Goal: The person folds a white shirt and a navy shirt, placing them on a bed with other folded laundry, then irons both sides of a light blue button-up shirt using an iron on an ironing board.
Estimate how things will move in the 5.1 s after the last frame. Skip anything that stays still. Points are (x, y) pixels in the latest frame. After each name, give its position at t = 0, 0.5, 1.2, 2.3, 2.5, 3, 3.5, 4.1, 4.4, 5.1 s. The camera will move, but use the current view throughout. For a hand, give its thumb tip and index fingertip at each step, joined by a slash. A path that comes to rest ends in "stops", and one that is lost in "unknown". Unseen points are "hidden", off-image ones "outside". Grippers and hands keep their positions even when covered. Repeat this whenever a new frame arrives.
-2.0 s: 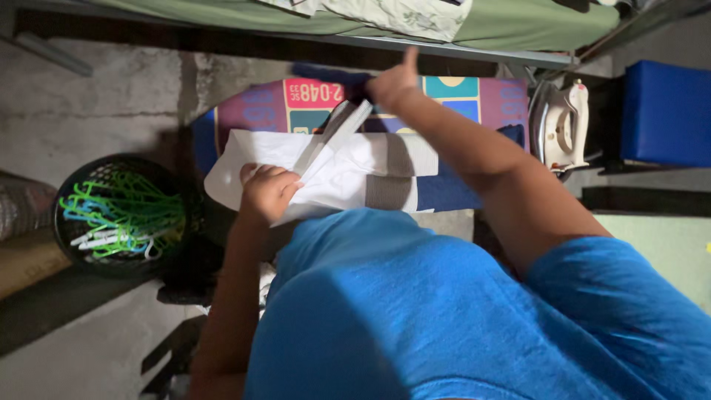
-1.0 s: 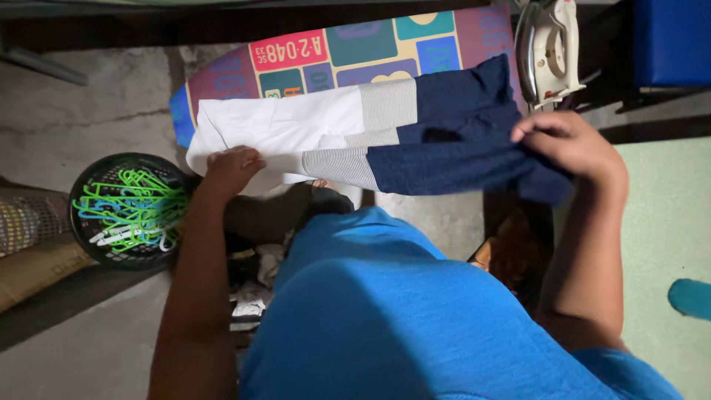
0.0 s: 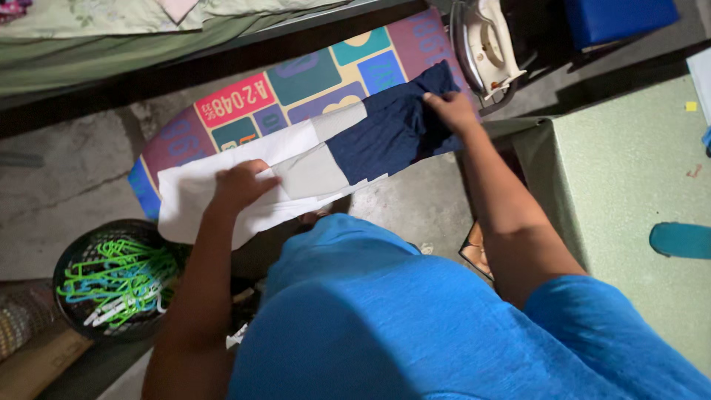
white, grey-striped and navy shirt: (317, 159) (326, 155) (331, 159) (317, 146) (314, 147) (273, 131) (267, 140) (241, 132) (245, 137) (245, 139)
left hand: (280, 182)/(266, 172) (281, 175)/(276, 170) (287, 174)/(282, 173) (151, 151)/(146, 153) (143, 139)/(140, 140) (328, 153)/(317, 120) (306, 158)/(298, 137) (168, 211)/(159, 209) (166, 220)/(173, 223) (115, 163)/(129, 174)
right hand: (429, 98)/(440, 103) (474, 91)/(479, 89) (451, 82)/(460, 77) (472, 37)/(471, 37) (469, 48)/(465, 46) (387, 65)/(402, 38) (356, 81)/(357, 51) (244, 153)/(229, 137) (256, 164)/(235, 139) (241, 180)/(205, 159)

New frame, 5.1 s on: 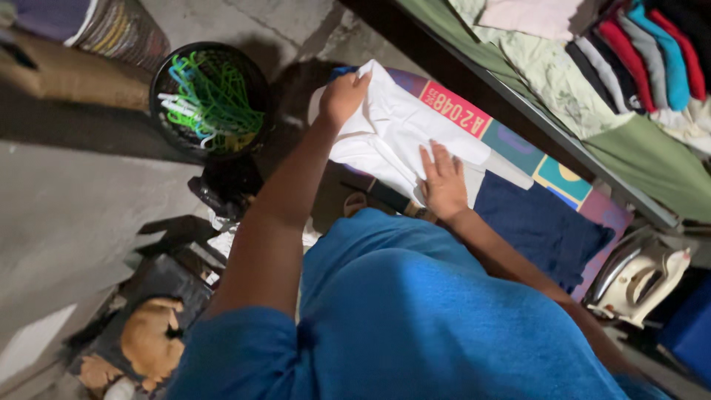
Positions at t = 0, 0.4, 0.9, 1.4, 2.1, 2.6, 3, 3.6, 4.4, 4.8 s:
white, grey-striped and navy shirt: (458, 167) (457, 180) (444, 192) (457, 206) (445, 197) (434, 197) (449, 202) (465, 208) (467, 203) (469, 202)
left hand: (368, 74)/(358, 86) (370, 66)/(362, 75) (360, 68)/(350, 57) (495, 252)/(515, 236) (532, 269)/(541, 258) (533, 256)/(518, 231) (507, 241)/(510, 232) (341, 176)/(330, 155) (355, 164)/(355, 162) (350, 183)/(346, 183)
right hand: (420, 183)/(426, 147) (420, 193)/(420, 161) (490, 213)/(511, 195) (593, 258)/(594, 244) (590, 262)/(580, 270) (569, 270)/(571, 258) (590, 277)/(610, 266) (435, 247)/(435, 239) (441, 232)/(446, 229) (431, 231)/(437, 224)

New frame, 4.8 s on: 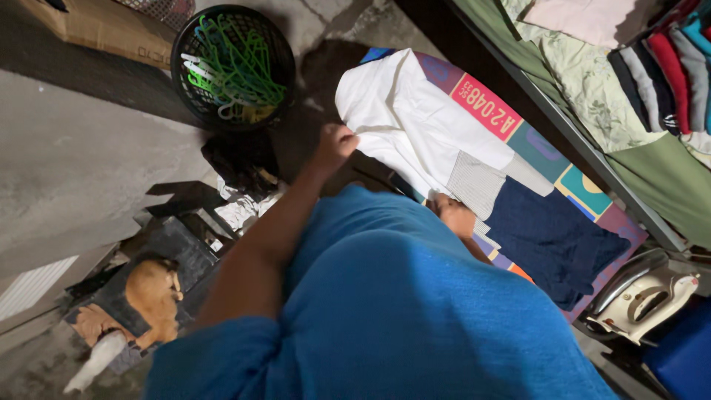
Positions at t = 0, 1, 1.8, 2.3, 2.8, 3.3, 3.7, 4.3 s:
white, grey-striped and navy shirt: (472, 178) (489, 180) (491, 179) (491, 176) (468, 152) (459, 147) (459, 146) (450, 145)
left hand: (360, 140)/(356, 140) (400, 119)/(406, 98) (525, 246)/(534, 220) (557, 208)/(544, 205) (491, 143)/(490, 156) (479, 177)/(479, 148) (476, 162)/(474, 146) (492, 135)/(479, 127)
right hand: (430, 203)/(437, 198) (488, 226)/(492, 214) (588, 276)/(597, 285) (616, 250)/(622, 232) (505, 178)/(512, 164) (559, 215)/(556, 209) (531, 209)/(551, 195) (495, 206)/(518, 186)

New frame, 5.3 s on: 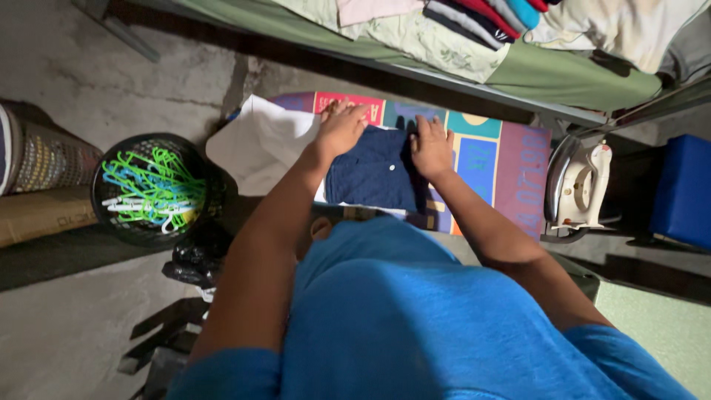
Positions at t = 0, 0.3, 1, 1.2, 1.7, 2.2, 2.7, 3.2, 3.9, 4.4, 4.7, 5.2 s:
white, grey-striped and navy shirt: (324, 158) (324, 151) (332, 149) (362, 148) (381, 154) (369, 163) (376, 149) (387, 134) (383, 144) (373, 134) stops
left hand: (364, 121)/(365, 104) (358, 117)/(353, 118) (376, 158)/(360, 140) (393, 148)/(377, 134) (355, 142)/(363, 146) (338, 168)/(334, 161) (342, 161)/(328, 153) (345, 135)/(357, 127) (352, 181)/(348, 176) (325, 161)/(315, 150) (333, 151)/(333, 144) (332, 103)/(332, 94)
right hand: (413, 137)/(419, 116) (431, 129)/(430, 123) (425, 165)/(426, 160) (454, 160)/(456, 149) (390, 168)/(405, 152) (414, 154)/(420, 151) (400, 140)/(415, 121) (400, 194)/(385, 176) (423, 166)/(426, 170) (410, 134)/(412, 124) (372, 103)/(385, 101) (356, 100)/(381, 92)

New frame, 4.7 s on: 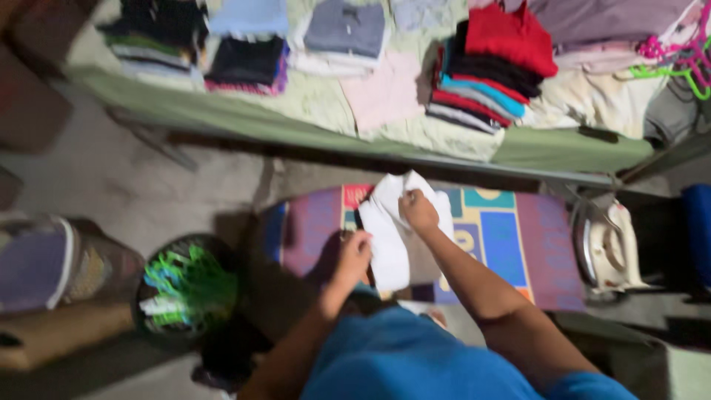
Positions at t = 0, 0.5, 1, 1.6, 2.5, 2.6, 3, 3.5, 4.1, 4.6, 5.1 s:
left hand: (369, 242)/(369, 236) (365, 199)/(364, 192) (386, 182)/(374, 180) (401, 176)/(397, 173) (402, 181)/(399, 192) (400, 183)/(397, 193) (377, 203)/(373, 192) (381, 220)/(382, 218) (383, 213)/(386, 201) (390, 222)/(387, 208) (377, 239)/(365, 239)
right hand: (400, 196)/(410, 193) (386, 195)/(407, 187) (386, 198)/(401, 193) (438, 192)/(434, 195) (412, 190)/(411, 172) (414, 192)/(410, 179) (424, 187)/(421, 182) (434, 185)/(433, 179) (438, 181)/(439, 173) (421, 217)/(423, 216) (440, 220)/(450, 221)

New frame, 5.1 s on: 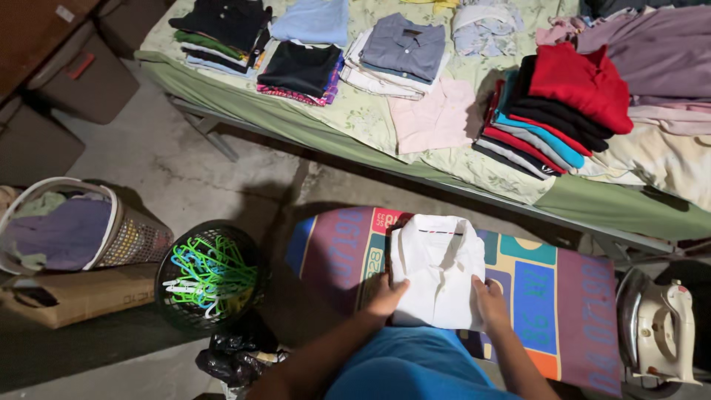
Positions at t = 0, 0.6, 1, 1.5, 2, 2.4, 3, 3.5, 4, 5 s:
white, grey-striped and navy shirt: (437, 272) (431, 282) (429, 271) (396, 214) (310, 81) (308, 40) (296, 34) stops
grey-blue button-up shirt: (403, 48) (403, 48) (403, 48) (403, 48) (403, 48) (403, 48) (403, 48) (405, 40) (403, 36) (445, 196)
left hand: (406, 281)/(393, 279) (396, 285)/(389, 280) (398, 286)/(388, 280) (361, 225)/(353, 223) (275, 78)/(273, 77) (280, 42)/(272, 38) (312, 60)/(306, 36) (317, 111)/(321, 102) (319, 111)/(324, 107) (373, 182)/(384, 187)
right hand: (477, 276)/(486, 278) (453, 298)/(457, 288) (461, 288)/(462, 270) (425, 221)/(424, 209) (324, 90)/(330, 85) (323, 55)/(336, 52) (382, 63)/(381, 38) (389, 58)/(391, 60) (393, 46)/(399, 41) (416, 241)/(416, 219)

